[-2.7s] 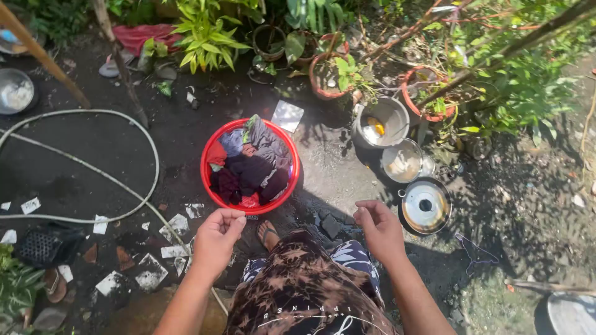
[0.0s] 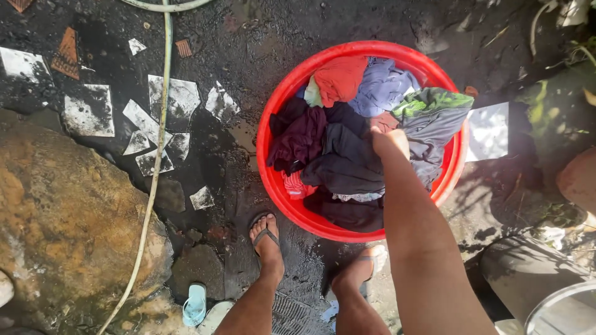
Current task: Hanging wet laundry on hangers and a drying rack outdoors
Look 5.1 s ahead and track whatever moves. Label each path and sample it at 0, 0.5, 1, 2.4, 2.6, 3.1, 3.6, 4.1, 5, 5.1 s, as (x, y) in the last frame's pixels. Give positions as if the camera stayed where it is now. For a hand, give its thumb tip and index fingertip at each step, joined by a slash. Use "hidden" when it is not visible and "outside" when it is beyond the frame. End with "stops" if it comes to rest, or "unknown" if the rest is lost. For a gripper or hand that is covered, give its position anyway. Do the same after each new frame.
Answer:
brown shirt: (383, 124) (385, 141) hidden hidden hidden hidden hidden hidden hidden hidden
right hand: (371, 132)/(384, 142) (374, 175)/(378, 179) outside unknown

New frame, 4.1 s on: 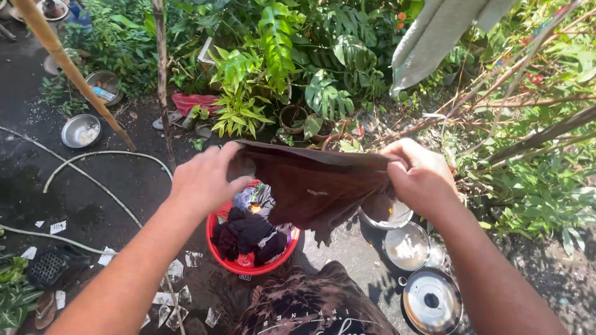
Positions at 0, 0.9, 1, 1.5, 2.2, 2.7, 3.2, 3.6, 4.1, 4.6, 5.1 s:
brown shirt: (312, 191) (347, 182) (354, 163) (386, 145) (338, 198) (344, 220) (368, 190) (389, 182) (414, 148) (421, 139) (399, 152)
left hand: (249, 180)/(239, 149) (350, 159)/(348, 151) (385, 161)/(384, 147) (368, 211)/(368, 186) (365, 235)/(356, 187) (332, 181)/(347, 187) (372, 202)/(346, 145) (370, 145)/(387, 156) (425, 129)/(433, 140) (455, 133)/(440, 137) (442, 144)/(434, 139)
right hand: (393, 161)/(384, 158) (366, 179)/(383, 134) (351, 174)/(351, 162) (437, 75)/(434, 67) (375, 221)/(351, 232) (355, 202)/(336, 203) (391, 211)/(354, 191) (404, 182)/(406, 175) (397, 184)/(398, 179) (386, 165)/(386, 165) (379, 158)/(380, 165)

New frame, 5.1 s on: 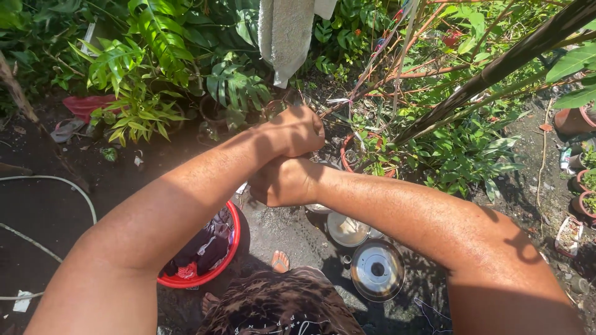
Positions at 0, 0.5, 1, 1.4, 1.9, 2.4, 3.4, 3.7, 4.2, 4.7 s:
brown shirt: (279, 162) (275, 146) (243, 190) (185, 214) (71, 302) outside (38, 334) (83, 292) (165, 248) (318, 254)
left hand: (326, 145)/(320, 138) (273, 110)/(285, 103) (186, 187)/(192, 174) (153, 235)/(187, 217) (49, 270)/(76, 254) outside outside (8, 263)/(18, 255) (92, 189)/(98, 186) (264, 145)/(265, 150)
right hand: (254, 176)/(257, 183) (286, 192)/(281, 154) (280, 181)/(282, 157) (208, 237)/(227, 223) (99, 290)/(110, 232) (38, 308)/(57, 283) (87, 268)/(92, 273) (144, 256)/(153, 261) (262, 250)/(269, 247) (452, 296)/(442, 254)

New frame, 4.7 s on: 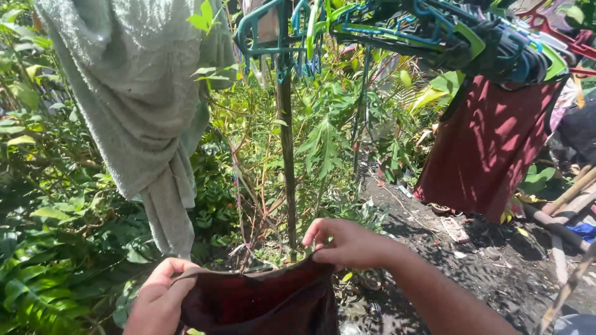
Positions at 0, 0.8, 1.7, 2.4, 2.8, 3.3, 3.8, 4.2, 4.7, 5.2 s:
brown shirt: (261, 302) (198, 319) outside outside outside outside outside outside outside outside
lime green plastic hanger: (315, 26) (348, 7) (350, 223) outside outside outside outside outside outside outside
left hand: (198, 271)/(199, 275) (192, 289)/(193, 285) (139, 317)/(124, 330) outside outside outside outside outside outside outside
right hand: (316, 257)/(305, 247) outside (359, 243)/(346, 243) outside outside outside outside outside outside outside

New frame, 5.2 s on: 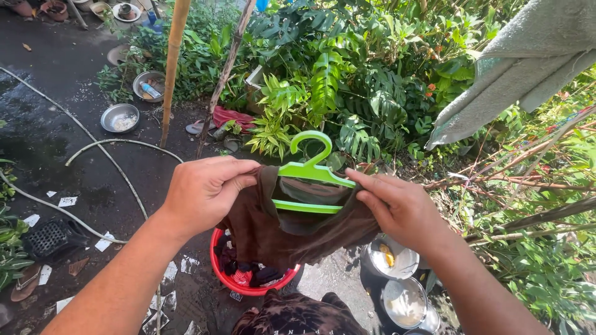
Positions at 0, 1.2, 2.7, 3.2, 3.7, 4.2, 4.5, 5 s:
brown shirt: (293, 228) (299, 201) outside (342, 58) stops
lime green plastic hanger: (311, 177) (340, 116) hidden hidden hidden hidden hidden hidden
maroon underwear: (228, 257) (228, 257) (228, 257) (228, 257) (228, 257) (228, 257) (230, 255) (250, 242)
left hand: (253, 174)/(259, 170) (261, 128)/(259, 92) (233, 224)/(236, 221) (213, 242)/(215, 237) (223, 281)/(227, 279) (244, 315)/(250, 313) (240, 313)/(246, 311) (243, 285)/(242, 280)
right hand: (361, 194)/(350, 173) (365, 133)/(373, 145) outside (297, 118)/(301, 118) (285, 263)/(287, 264) (230, 266)/(217, 251) (238, 262)/(242, 262) (257, 242)/(260, 242)

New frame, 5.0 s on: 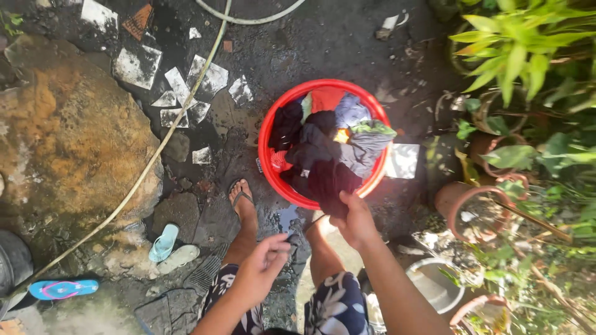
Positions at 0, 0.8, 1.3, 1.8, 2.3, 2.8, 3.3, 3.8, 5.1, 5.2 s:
maroon underwear: (332, 186) outside outside outside outside outside outside outside hidden hidden
left hand: (285, 257)/(288, 240) (372, 331)/(350, 264) outside outside outside unknown
right hand: (341, 196)/(344, 201) outside outside unknown

